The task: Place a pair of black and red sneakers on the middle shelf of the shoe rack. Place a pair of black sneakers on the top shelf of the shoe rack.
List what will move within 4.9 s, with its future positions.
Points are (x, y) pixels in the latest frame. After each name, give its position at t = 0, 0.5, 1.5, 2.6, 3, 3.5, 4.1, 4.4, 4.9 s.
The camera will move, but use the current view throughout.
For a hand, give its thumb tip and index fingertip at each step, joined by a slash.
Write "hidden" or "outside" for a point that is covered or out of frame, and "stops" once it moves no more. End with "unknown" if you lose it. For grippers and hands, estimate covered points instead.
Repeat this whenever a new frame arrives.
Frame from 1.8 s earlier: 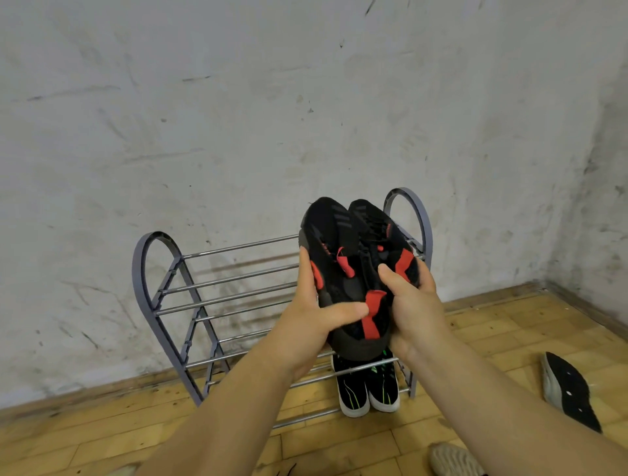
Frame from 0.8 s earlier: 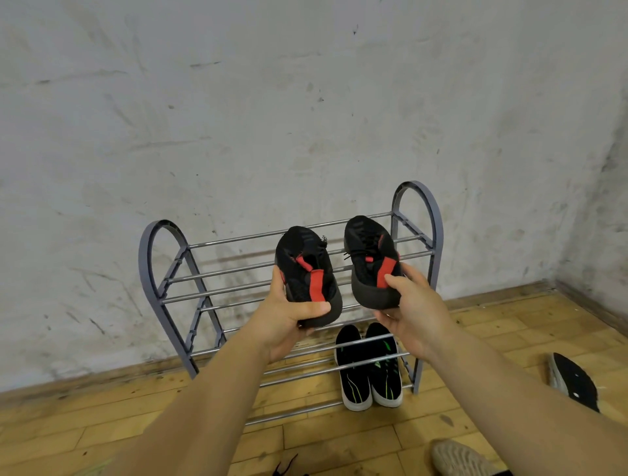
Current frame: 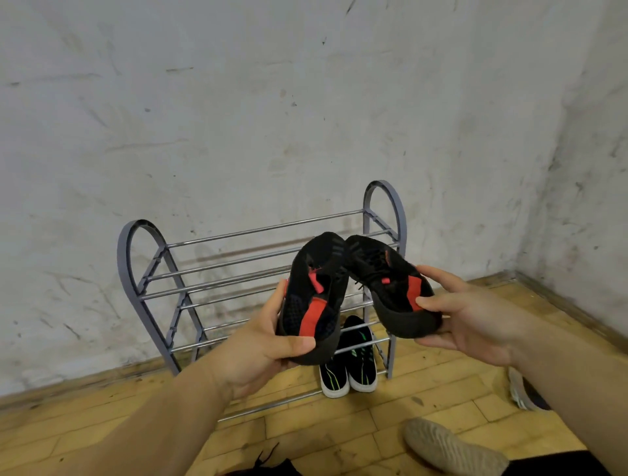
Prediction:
black and red sneaker: (316, 294) (342, 355) (322, 330) (320, 325) (324, 324) (331, 324) stops
black and red sneaker: (392, 287) (415, 348) (359, 326) (365, 319) (365, 318) (364, 321) (364, 313) stops
black sneaker with orange marks: (265, 470) (265, 470) (265, 470) (265, 470) (265, 470) (265, 470) (265, 470) (265, 470) outside
left hand: (317, 348)/(313, 280) (343, 397)/(348, 335) (343, 354)/(321, 320) (328, 359)/(320, 341) (329, 354)/(322, 331) (339, 355)/(329, 334) (250, 448)/(256, 411) (177, 468)/(187, 435) outside
right hand: (417, 309)/(406, 272) (432, 339)/(423, 338) (368, 335)/(368, 312) (371, 346)/(377, 333) (379, 349)/(381, 332) (374, 361)/(384, 334) (327, 449)/(318, 399) outside/(275, 445) outside/(262, 456)

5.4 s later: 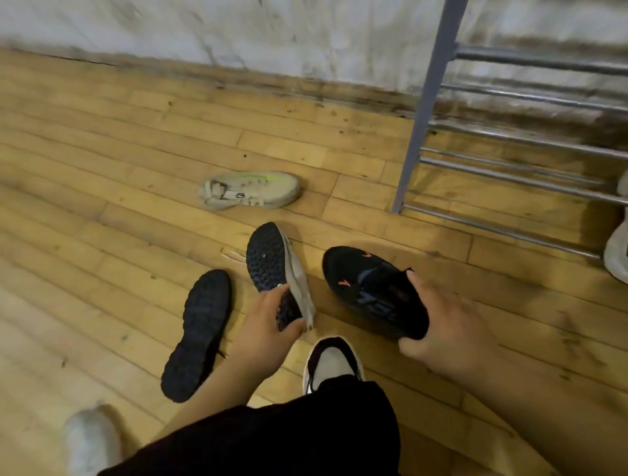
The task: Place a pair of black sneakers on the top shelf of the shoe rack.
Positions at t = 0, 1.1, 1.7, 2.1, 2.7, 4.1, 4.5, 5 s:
black sneaker with orange marks: (376, 292) (363, 278) (364, 276) (366, 277) (380, 296) outside outside outside
black sneaker with white stripes: (196, 334) (284, 264) (234, 295) stops
white sneaker with green tab: (278, 273) (278, 273) (280, 271) (285, 275) (263, 276) (257, 321) stops
left hand: (303, 315)/(286, 283) (295, 301)/(266, 270) (300, 309)/(257, 271) (285, 299)/(243, 268) (297, 327)/(275, 279) outside outside outside
right hand: (394, 339)/(411, 266) (359, 322)/(398, 274) (360, 320)/(400, 274) (363, 326)/(405, 275) (394, 357)/(421, 292) outside outside outside

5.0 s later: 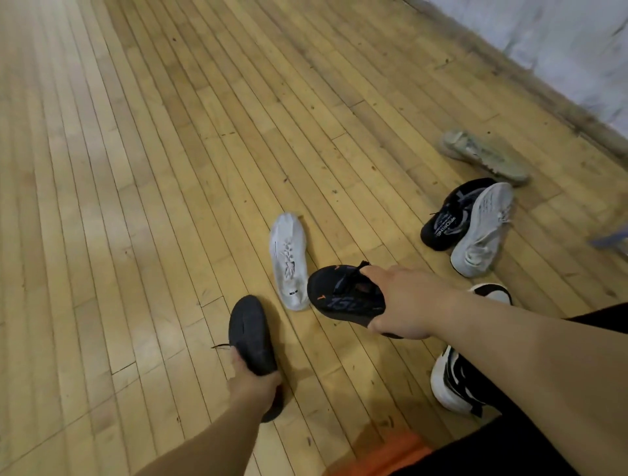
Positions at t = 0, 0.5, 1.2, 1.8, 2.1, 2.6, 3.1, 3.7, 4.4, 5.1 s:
black sneaker with orange marks: (346, 293) (372, 238) outside outside outside outside outside outside outside outside
black sneaker with orange marks: (255, 348) (300, 274) outside hidden hidden hidden hidden hidden hidden hidden
left hand: (283, 376)/(237, 342) (288, 285)/(269, 247) outside unknown
right hand: (368, 323)/(363, 269) (379, 269)/(398, 219) outside unknown

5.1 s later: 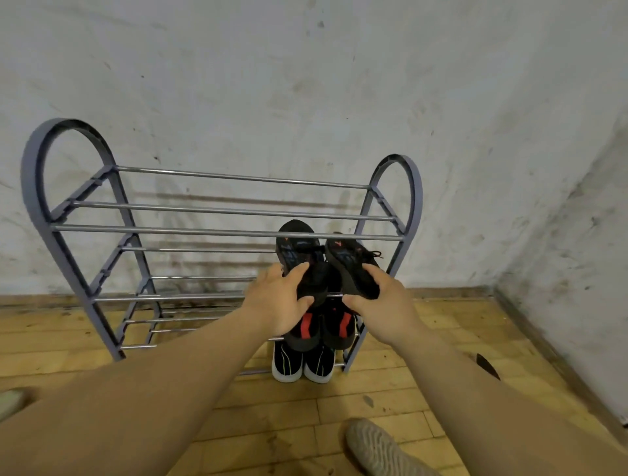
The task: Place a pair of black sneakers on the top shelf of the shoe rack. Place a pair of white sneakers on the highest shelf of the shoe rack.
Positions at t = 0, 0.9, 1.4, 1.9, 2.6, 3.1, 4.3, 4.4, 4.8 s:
white sneaker with green tab: (486, 366) (486, 366) (486, 366) (486, 366) (486, 394) (499, 430) (361, 423) (364, 427) (397, 452)
beige sneaker: (385, 450) (385, 450) (385, 450) (385, 450) (385, 450) (385, 450) (414, 461) (418, 443) (437, 421)
left hand: (312, 296)/(304, 260) (307, 294)/(305, 265) (340, 331)/(333, 284) (419, 387)/(413, 329) (454, 416)/(451, 379) (483, 454)/(486, 395) (386, 454)/(373, 391) (383, 456)/(375, 395) outside/(411, 424)
right hand: (343, 296)/(357, 266) (344, 284)/(348, 266) (379, 333)/(386, 308) (497, 346)/(513, 336) (469, 412)/(493, 407) (542, 465)/(538, 446) outside/(430, 452) (449, 461)/(455, 457) (447, 451)/(448, 429)

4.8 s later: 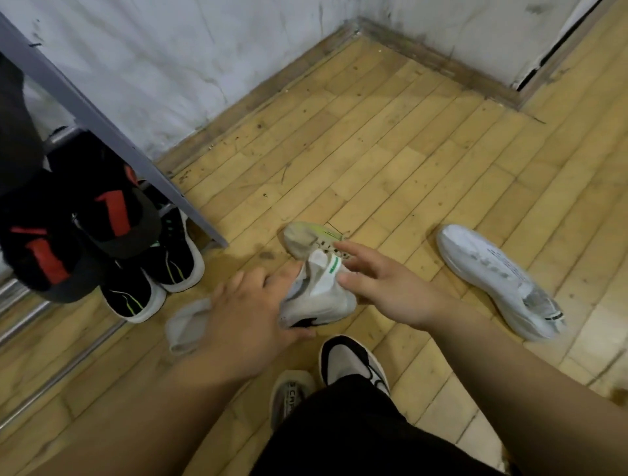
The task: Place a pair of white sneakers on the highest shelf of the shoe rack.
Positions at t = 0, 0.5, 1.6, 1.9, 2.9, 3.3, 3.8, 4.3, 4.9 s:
white sneaker with green tab: (294, 299) (256, 293) hidden hidden hidden hidden outside hidden hidden
left hand: (316, 331)/(292, 262) (278, 330)/(250, 238) unknown
right hand: (332, 269)/(333, 237) (310, 249)/(296, 215) unknown

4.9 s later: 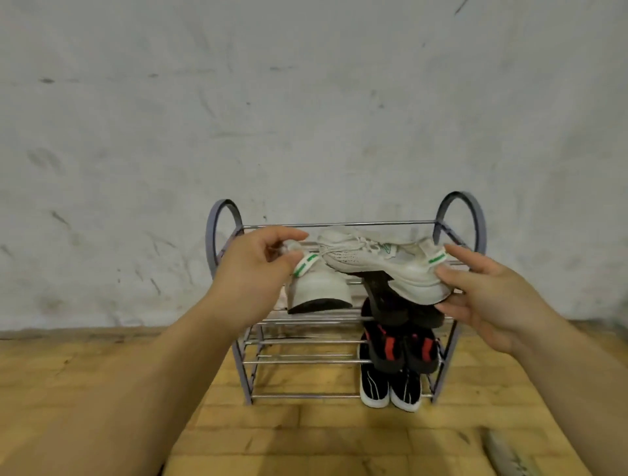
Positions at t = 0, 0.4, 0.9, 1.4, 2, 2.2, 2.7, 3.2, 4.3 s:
white sneaker with green tab: (316, 285) (341, 285) (331, 295) (334, 311) (358, 288) (365, 257) (355, 260) (346, 264) (427, 208)
white sneaker with green tab: (391, 263) (401, 236) (384, 236) (382, 224) stops
left hand: (297, 251)/(309, 236) (330, 253)/(339, 240) (329, 268)/(335, 256) (337, 283)/(337, 272) (329, 270)/(318, 235) (332, 276)/(309, 236) (319, 275)/(299, 232) (313, 254)/(286, 213) (361, 274)/(348, 249)
right hand: (436, 271)/(440, 245) (428, 249)/(446, 236) (397, 242)/(434, 235) (337, 341)/(349, 261) (382, 304)/(392, 232) (408, 276)/(424, 208) (424, 269)/(424, 209) (392, 302)/(384, 240) (437, 231)/(445, 210)

